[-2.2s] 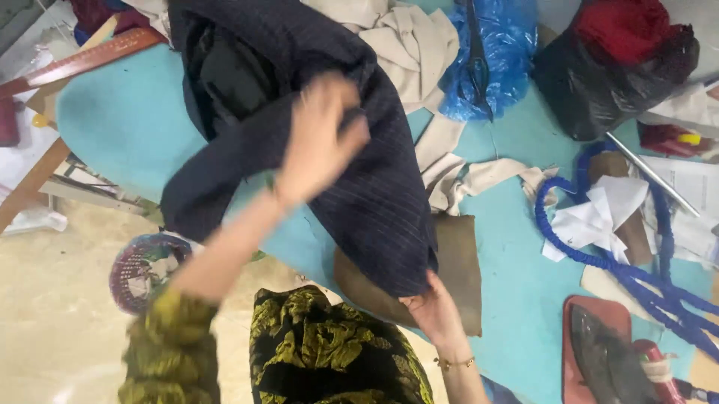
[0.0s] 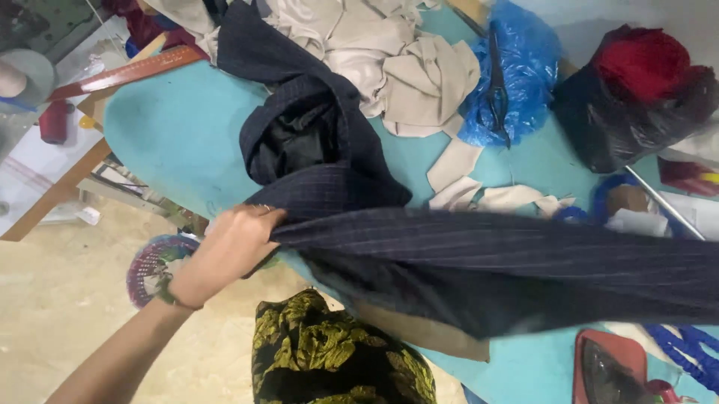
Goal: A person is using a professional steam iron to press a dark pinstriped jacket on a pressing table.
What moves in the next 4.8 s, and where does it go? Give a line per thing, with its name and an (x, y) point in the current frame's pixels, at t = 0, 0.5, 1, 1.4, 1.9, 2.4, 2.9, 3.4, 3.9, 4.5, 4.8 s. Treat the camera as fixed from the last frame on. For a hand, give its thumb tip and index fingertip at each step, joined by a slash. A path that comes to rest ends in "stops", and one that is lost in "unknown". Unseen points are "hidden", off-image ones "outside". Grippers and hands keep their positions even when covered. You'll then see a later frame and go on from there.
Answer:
dark pinstriped jacket: (376, 230) (406, 55) (413, 90) (370, 243) (366, 226) (361, 230) (372, 257) (369, 237) (372, 233) (379, 230) (380, 225)
left hand: (279, 243)/(287, 211) outside (234, 103)/(227, 118) (277, 343)/(282, 339) (299, 334)/(332, 328) (352, 313)/(361, 292) (381, 394)/(378, 369) (399, 302)/(390, 263) (354, 277)/(361, 245) (336, 244)/(330, 238) (365, 248)/(364, 235)

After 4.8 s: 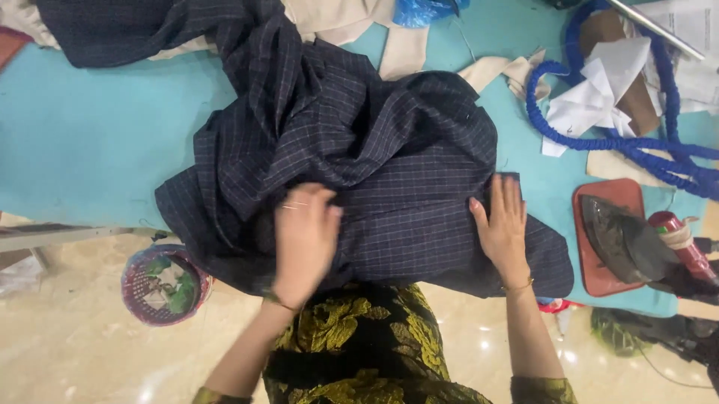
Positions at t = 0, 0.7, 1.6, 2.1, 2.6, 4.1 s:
dark pinstriped jacket: (343, 174) (350, 170) (358, 174) (363, 169) (351, 184) (327, 181)
steam iron with red handle and blue hose: (643, 245) (643, 245) (643, 245) (643, 245) (647, 245) (383, 234)
left hand: (336, 208)/(330, 195) (413, 239)/(395, 165) (437, 226)/(426, 179) (408, 233)/(395, 184) (455, 263)/(450, 216) (285, 241)/(293, 242)
right hand: (467, 202)/(485, 180) (427, 208)/(430, 200) (525, 192)/(515, 175) (509, 197)/(515, 166) (649, 238)/(663, 215) (363, 257)/(378, 229)

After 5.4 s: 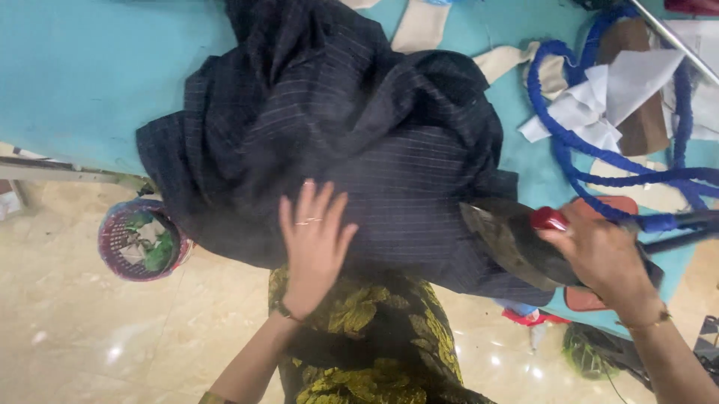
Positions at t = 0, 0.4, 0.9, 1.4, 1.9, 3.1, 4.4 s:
dark pinstriped jacket: (337, 163) (348, 156) (345, 151) (347, 154) (383, 162) (370, 163) (373, 153)
steam iron with red handle and blue hose: (545, 241) (641, 260) (646, 256) (646, 256) (646, 256) (646, 256) (465, 213)
left hand: (348, 220)/(339, 200) (400, 236)/(390, 195) (289, 190)/(269, 167) (261, 166)/(245, 170) (329, 129)/(310, 111) (380, 223)/(368, 185) (376, 213)/(354, 178)
right hand: (536, 240)/(562, 225) (657, 235)/(659, 244) (530, 172)/(522, 166) (504, 158)/(522, 155) (532, 184)/(544, 183) (464, 229)/(473, 191) (451, 217)/(460, 187)

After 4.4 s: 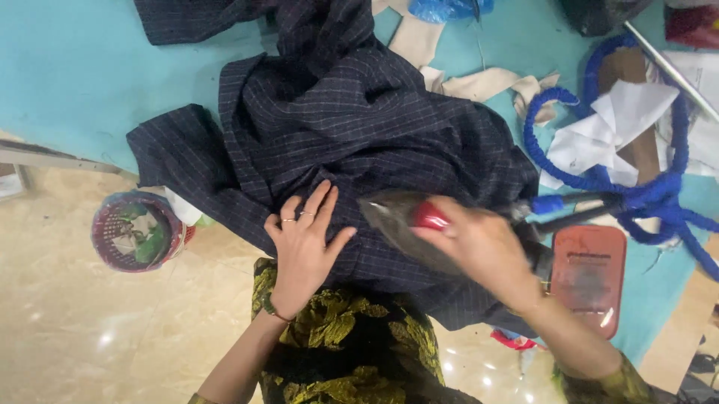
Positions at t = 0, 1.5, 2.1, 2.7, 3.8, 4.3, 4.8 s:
steam iron with red handle and blue hose: (438, 230) (420, 215) (506, 245) (626, 288) (618, 290) stops
left hand: (352, 222)/(333, 186) (306, 203)/(297, 212) (308, 203)/(301, 208) (305, 203)/(299, 211) (312, 193)/(313, 212) (303, 187)/(294, 217) (315, 191)/(313, 204)
right hand: (427, 232)/(439, 203) (396, 232)/(412, 202) (495, 248)/(509, 227) (645, 259)/(640, 275) (465, 165)/(441, 174) (332, 204)/(335, 202) (421, 205)/(417, 188)

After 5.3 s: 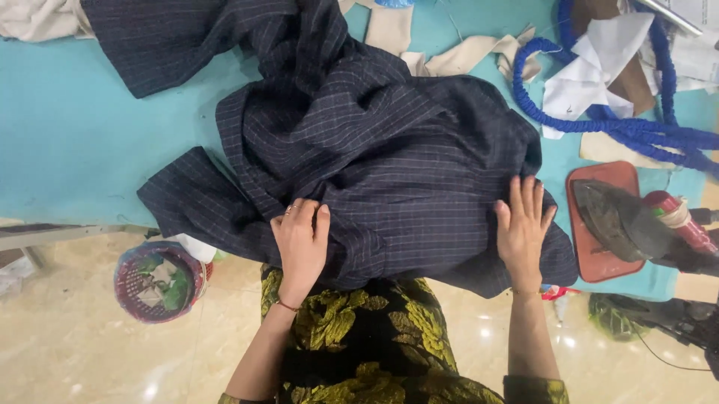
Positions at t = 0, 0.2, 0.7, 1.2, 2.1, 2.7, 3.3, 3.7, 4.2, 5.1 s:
dark pinstriped jacket: (359, 168) (363, 168) (372, 172) (374, 163) (380, 169) (375, 173) (384, 166) (379, 165) (385, 172) (360, 174)
left hand: (328, 205)/(325, 216) (326, 204)/(324, 216) (334, 209)/(325, 203) (428, 248)/(422, 203) (425, 241)/(409, 205) (445, 228)/(429, 190) (438, 222)/(419, 184) (439, 221)/(419, 183) (444, 233)/(423, 192) (269, 147)/(251, 153)
right hand: (493, 202)/(507, 176) (453, 213)/(463, 182) (471, 212)/(477, 183) (496, 195)/(494, 189) (495, 188)/(506, 181) (495, 187)/(524, 168) (524, 170)/(526, 156) (498, 198)/(507, 209) (494, 192)/(510, 164) (429, 92)/(430, 84)

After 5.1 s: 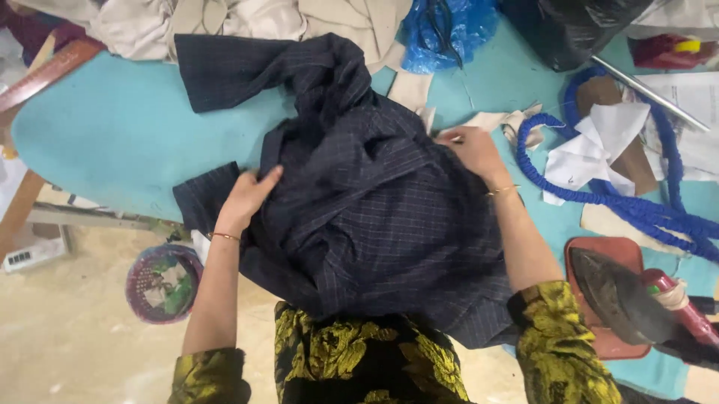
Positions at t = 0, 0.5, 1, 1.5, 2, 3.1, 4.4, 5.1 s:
dark pinstriped jacket: (365, 202) (352, 197) (355, 203) (361, 211) (363, 208) (385, 191) (373, 195) (366, 195)
left hand: (290, 162)/(275, 166) (172, 134)/(186, 124) (201, 174)/(208, 167) (242, 163)/(221, 141) (429, 174)/(412, 142) (409, 218)/(417, 181) (369, 225)/(363, 190) (372, 238)/(357, 201)
right hand: (438, 142)/(440, 137) (595, 140)/(582, 150) (474, 261)/(485, 227) (516, 275)/(517, 265) (493, 294)/(496, 301) (524, 306)/(528, 293) (474, 267)/(478, 241) (422, 264)/(430, 225)

